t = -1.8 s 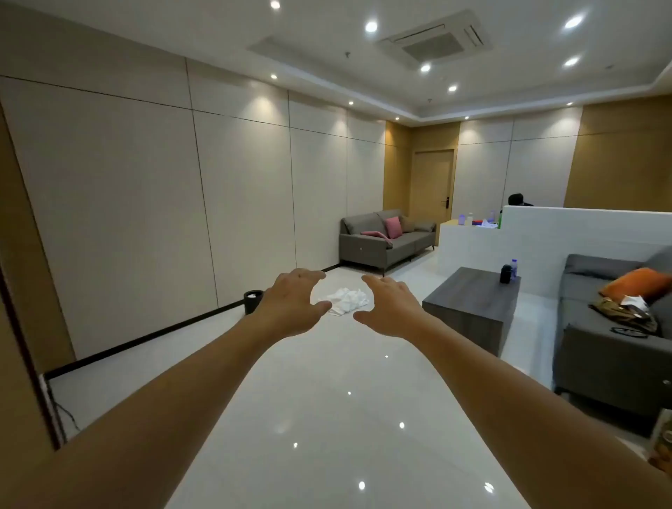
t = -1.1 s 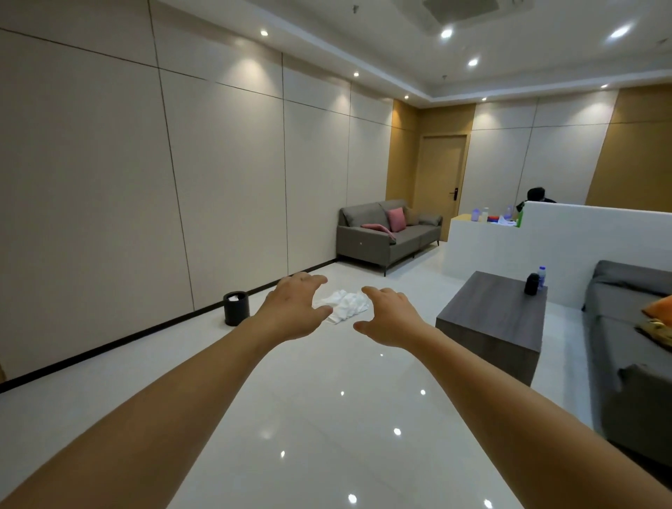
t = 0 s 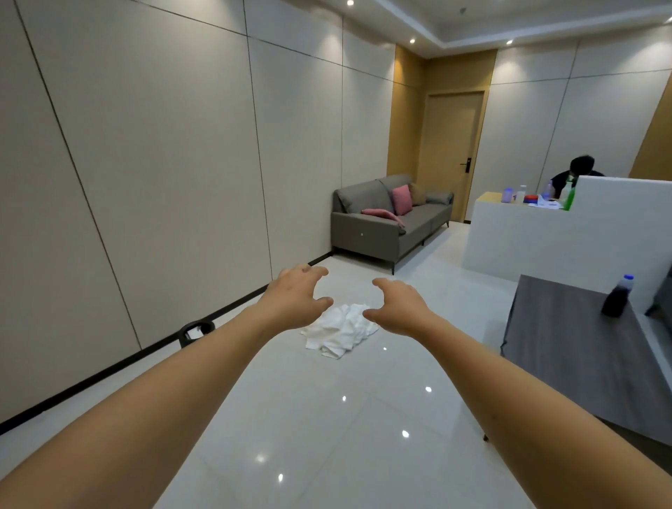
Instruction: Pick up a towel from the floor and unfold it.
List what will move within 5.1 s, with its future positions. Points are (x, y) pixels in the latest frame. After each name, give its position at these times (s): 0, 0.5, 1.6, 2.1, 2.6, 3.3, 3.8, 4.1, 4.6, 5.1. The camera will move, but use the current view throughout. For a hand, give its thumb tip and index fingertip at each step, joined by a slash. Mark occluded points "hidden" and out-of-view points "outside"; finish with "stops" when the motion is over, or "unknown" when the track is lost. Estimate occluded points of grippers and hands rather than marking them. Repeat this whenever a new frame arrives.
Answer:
white towel: hidden hidden (329, 323) (329, 323) (329, 323) (354, 248) (387, 225) (423, 239) (496, 253) (586, 253)
left hand: (330, 295)/(325, 266) (317, 273)/(315, 261) (315, 269)/(312, 269) (317, 284)/(316, 285) (320, 312)/(318, 314) (347, 232)/(351, 230) (395, 198)/(398, 199) (436, 213)/(442, 209) (522, 243)/(535, 241) (628, 225)/(628, 226)
right hand: (366, 309)/(376, 278) (342, 284)/(348, 274) (330, 279)/(336, 281) (328, 290)/(329, 292) (335, 319)/(334, 321) (358, 230)/(357, 233) (391, 209)/(399, 211) (444, 213)/(443, 217) (532, 234)/(532, 238) (639, 226)/(633, 228)

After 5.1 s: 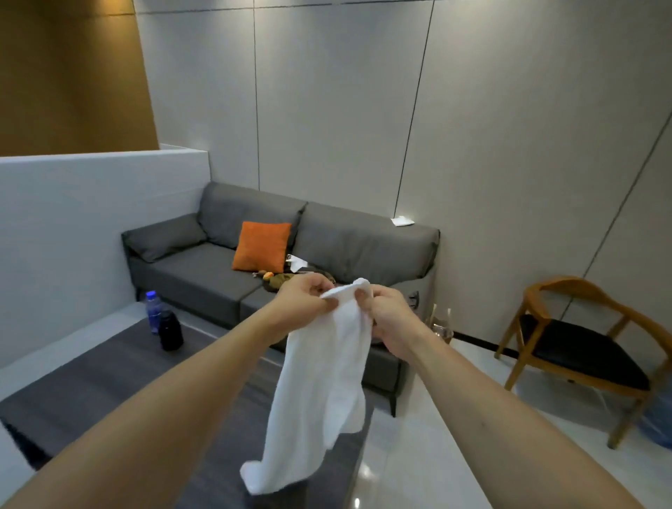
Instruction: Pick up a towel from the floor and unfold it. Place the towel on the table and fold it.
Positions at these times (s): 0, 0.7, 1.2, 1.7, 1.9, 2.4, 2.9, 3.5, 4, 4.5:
white towel: (317, 383) (223, 315) (101, 303) (79, 237) (116, 250) (208, 340) (289, 437) (282, 428) (243, 420) (243, 420)
left hand: (335, 298)/(334, 299) (215, 250)/(204, 254) (24, 264)/(26, 271) outside (18, 231)/(24, 235) (167, 395)/(184, 391) outside (224, 464)/(229, 476) (193, 458)/(186, 464) (259, 507)/outside
right hand: (352, 293)/(344, 299) (241, 268)/(251, 274) (151, 258)/(161, 256) (131, 193)/(139, 193) (164, 218)/(169, 216) (269, 326)/(264, 331) (361, 413)/(358, 421) (302, 381)/(304, 387) (257, 385)/(253, 382) (293, 443)/(293, 429)

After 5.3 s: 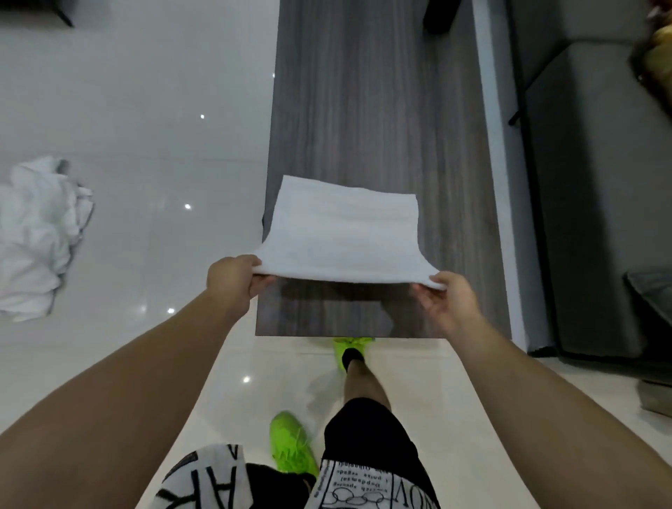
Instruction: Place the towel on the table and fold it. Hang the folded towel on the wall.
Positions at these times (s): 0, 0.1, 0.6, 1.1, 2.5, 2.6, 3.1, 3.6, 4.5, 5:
white towel: (346, 236) (336, 258) (247, 148) hidden hidden hidden hidden hidden hidden hidden
left hand: (261, 262)/(261, 263) (241, 254)/(244, 254) unknown
right hand: (429, 278)/(425, 272) (435, 276)/(434, 271) outside unknown

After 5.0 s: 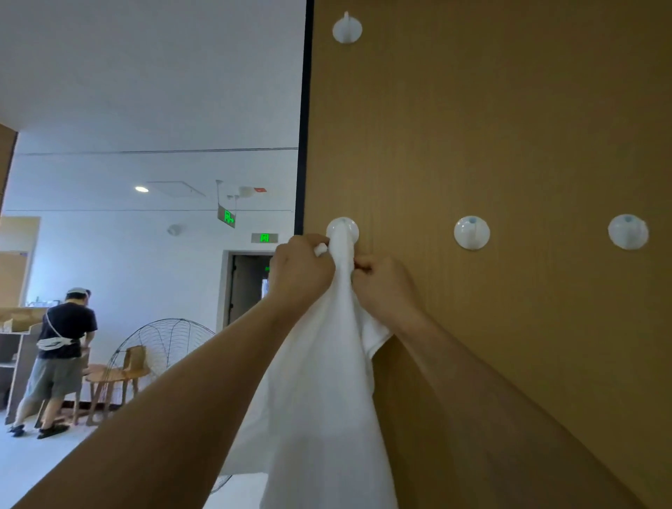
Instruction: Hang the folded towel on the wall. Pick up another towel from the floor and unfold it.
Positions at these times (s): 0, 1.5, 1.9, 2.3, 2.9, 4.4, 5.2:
white towel: (320, 383) (299, 385) (299, 385) hidden hidden hidden hidden
left hand: (320, 253)/(332, 246) (322, 390)/(357, 342) unknown
right hand: (358, 273)/(343, 284) (317, 447)/(413, 386) unknown

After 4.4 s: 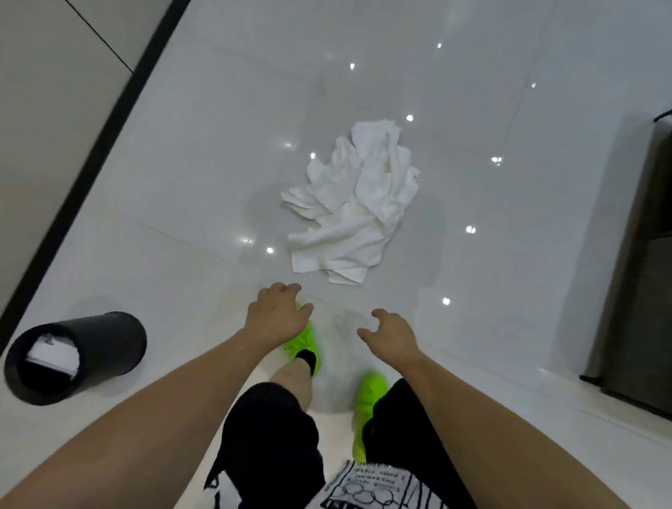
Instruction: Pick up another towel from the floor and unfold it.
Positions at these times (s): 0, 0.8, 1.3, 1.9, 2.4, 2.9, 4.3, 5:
white towel: (336, 241) (355, 220) (410, 180) outside hidden hidden hidden hidden
left hand: (311, 302)/(298, 283) (360, 233)/(350, 229) (394, 188)/(387, 178) outside unknown
right hand: (358, 330)/(374, 317) (382, 222)/(383, 224) (408, 179)/(406, 186) unknown

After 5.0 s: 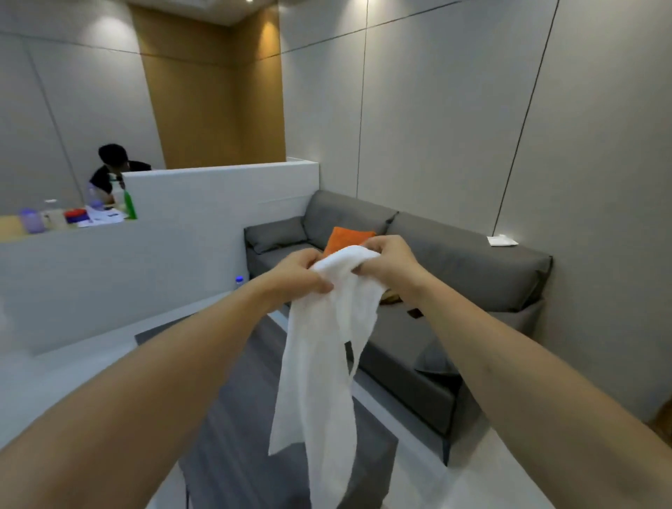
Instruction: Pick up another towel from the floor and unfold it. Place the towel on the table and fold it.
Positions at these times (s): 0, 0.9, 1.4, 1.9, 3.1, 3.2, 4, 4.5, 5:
white towel: (323, 362) (236, 312) (198, 324) (153, 271) (241, 387) (248, 406) (248, 400) (246, 411) (245, 416)
left hand: (329, 286)/(331, 272) (210, 224)/(205, 226) (118, 251)/(117, 256) (76, 212)/(75, 217) (203, 445)/(204, 450) (213, 478)/(213, 484) (182, 393)/(181, 399) (222, 447)/(212, 455) (223, 477)/(215, 494)
right hand: (356, 270)/(357, 265) (216, 244)/(224, 247) (230, 266)/(240, 260) (188, 206)/(190, 206) (320, 380)/(314, 381) (332, 401)/(327, 403) (280, 346)/(280, 348) (288, 405)/(293, 406) (299, 423)/(307, 423)

